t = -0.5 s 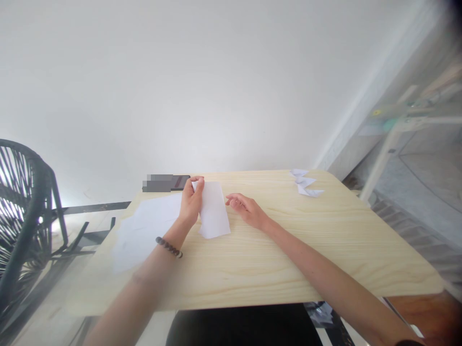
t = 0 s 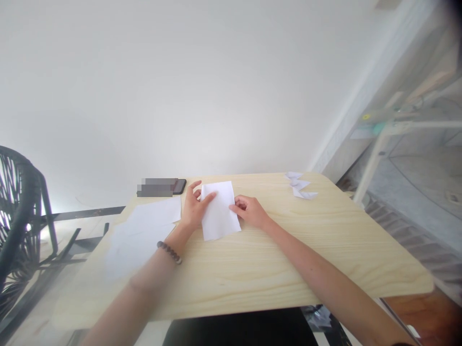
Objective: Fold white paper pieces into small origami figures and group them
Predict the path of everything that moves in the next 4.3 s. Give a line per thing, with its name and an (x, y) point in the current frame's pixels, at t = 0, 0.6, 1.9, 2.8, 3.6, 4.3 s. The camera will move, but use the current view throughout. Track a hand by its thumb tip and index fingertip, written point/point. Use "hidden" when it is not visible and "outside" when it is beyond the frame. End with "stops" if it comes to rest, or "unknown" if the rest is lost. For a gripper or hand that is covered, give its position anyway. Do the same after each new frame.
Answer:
left hand: (214, 194)/(203, 183) (218, 201)/(221, 198) stops
right hand: (231, 208)/(234, 210) (239, 201)/(232, 196) (235, 203)/(233, 201) stops

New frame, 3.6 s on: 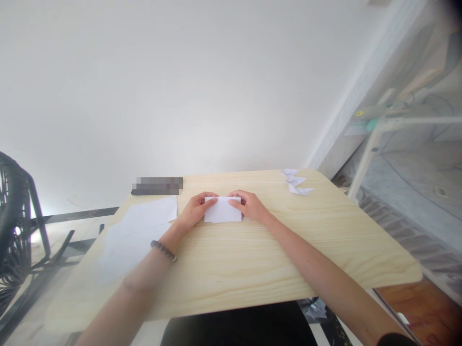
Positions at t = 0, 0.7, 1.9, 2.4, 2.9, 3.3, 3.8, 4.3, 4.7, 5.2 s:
white paper sheet: (223, 210) (223, 209) (222, 211) (224, 214) (226, 215) (220, 213) (229, 218) (224, 221) (234, 216) (237, 211)
left hand: (217, 200)/(218, 198) (217, 200)/(219, 198) (218, 201)/(219, 200) (220, 202)/(220, 203) (222, 203)/(224, 203) (219, 201)/(219, 201) (221, 206)/(221, 209) (222, 207)/(224, 211) (220, 208)/(220, 211) (218, 207)/(219, 210)
right hand: (232, 202)/(229, 199) (232, 202)/(229, 200) (232, 203)/(228, 200) (232, 204)/(228, 203) (228, 203)/(225, 205) (238, 203)/(237, 207) (242, 203)/(242, 206) (232, 206)/(232, 209) (241, 200)/(241, 204) (245, 196)/(245, 201)

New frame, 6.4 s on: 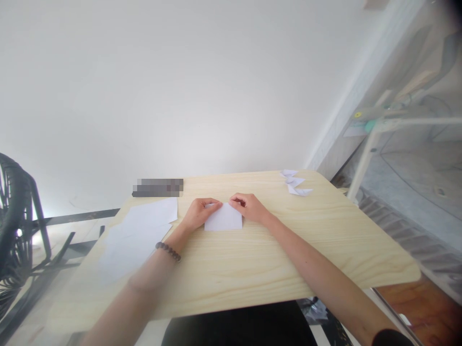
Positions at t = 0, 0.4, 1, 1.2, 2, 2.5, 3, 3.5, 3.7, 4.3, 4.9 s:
white paper sheet: (223, 217) (235, 212) (225, 216) (223, 214) (230, 213) (228, 214) (227, 211) stops
right hand: (232, 203)/(230, 207) (242, 199)/(241, 202) (237, 203)/(236, 207) (244, 199)/(242, 203) (239, 200)/(238, 204) (243, 201)/(241, 205) (239, 201)/(238, 201) (238, 204)/(232, 199) (237, 204)/(229, 200) (236, 207)/(228, 205) (236, 208)/(228, 207)

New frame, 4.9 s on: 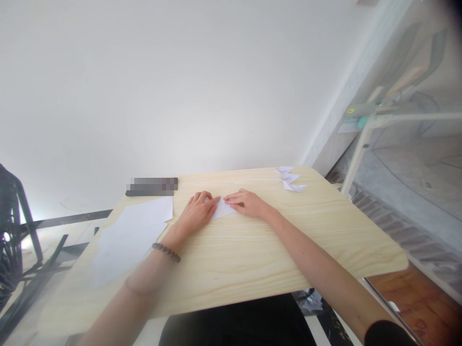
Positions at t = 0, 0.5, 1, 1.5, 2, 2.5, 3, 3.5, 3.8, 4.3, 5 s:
white paper sheet: (222, 208) (224, 208) (223, 209) (224, 208) (222, 209) (218, 218) (219, 220) (217, 217) (219, 219) (221, 217) (217, 216)
left hand: (217, 207)/(222, 198) (216, 206)/(221, 199) (217, 206)/(222, 199) (216, 206)/(222, 199) (217, 206)/(220, 201) (218, 208)/(214, 206) (219, 207)/(220, 208) (217, 204)/(216, 207) stops
right hand: (232, 205)/(224, 204) (238, 202)/(232, 207) (231, 202)/(224, 202) (237, 200)/(239, 206) (237, 201)/(239, 206) (225, 208)/(223, 206) (227, 208)/(226, 211) (237, 206)/(234, 208) (228, 206)/(227, 210) (230, 205)/(229, 209) (238, 205)/(237, 208)

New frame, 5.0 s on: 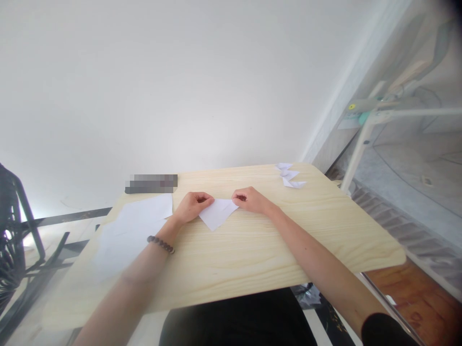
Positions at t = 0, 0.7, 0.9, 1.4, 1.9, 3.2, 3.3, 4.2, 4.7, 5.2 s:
white paper sheet: (217, 212) (218, 212) (218, 212) (218, 214) (215, 218) (221, 213) (221, 213) (225, 212) (227, 204) (222, 191)
left hand: (214, 199)/(214, 204) (214, 200)/(215, 204) (214, 200)/(215, 204) (217, 202)/(217, 206) (218, 203)/(218, 207) (215, 202)/(214, 207) (215, 202)/(215, 206) (215, 205)/(223, 205) (214, 209)/(222, 202) (214, 203)/(219, 195)
right hand: (237, 201)/(236, 205) (232, 200)/(238, 206) (232, 200)/(237, 206) (232, 201)/(233, 206) (228, 203)/(226, 207) (238, 198)/(238, 204) (235, 198)/(238, 204) (234, 200)/(234, 198) (232, 203)/(230, 200) (232, 199)/(230, 200)

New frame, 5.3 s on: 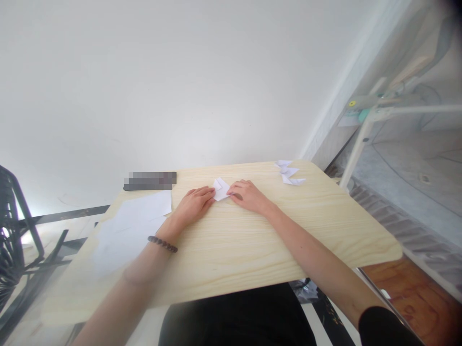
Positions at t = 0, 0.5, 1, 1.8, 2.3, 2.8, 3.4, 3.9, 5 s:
left hand: (214, 201)/(218, 193) (217, 204)/(222, 198) (218, 207)/(224, 201) stops
right hand: (232, 197)/(227, 196) (231, 192)/(232, 194) (230, 192)/(234, 194) (231, 192)/(236, 194) (231, 192)/(236, 191) (237, 194)/(236, 185) (235, 194)/(235, 188) stops

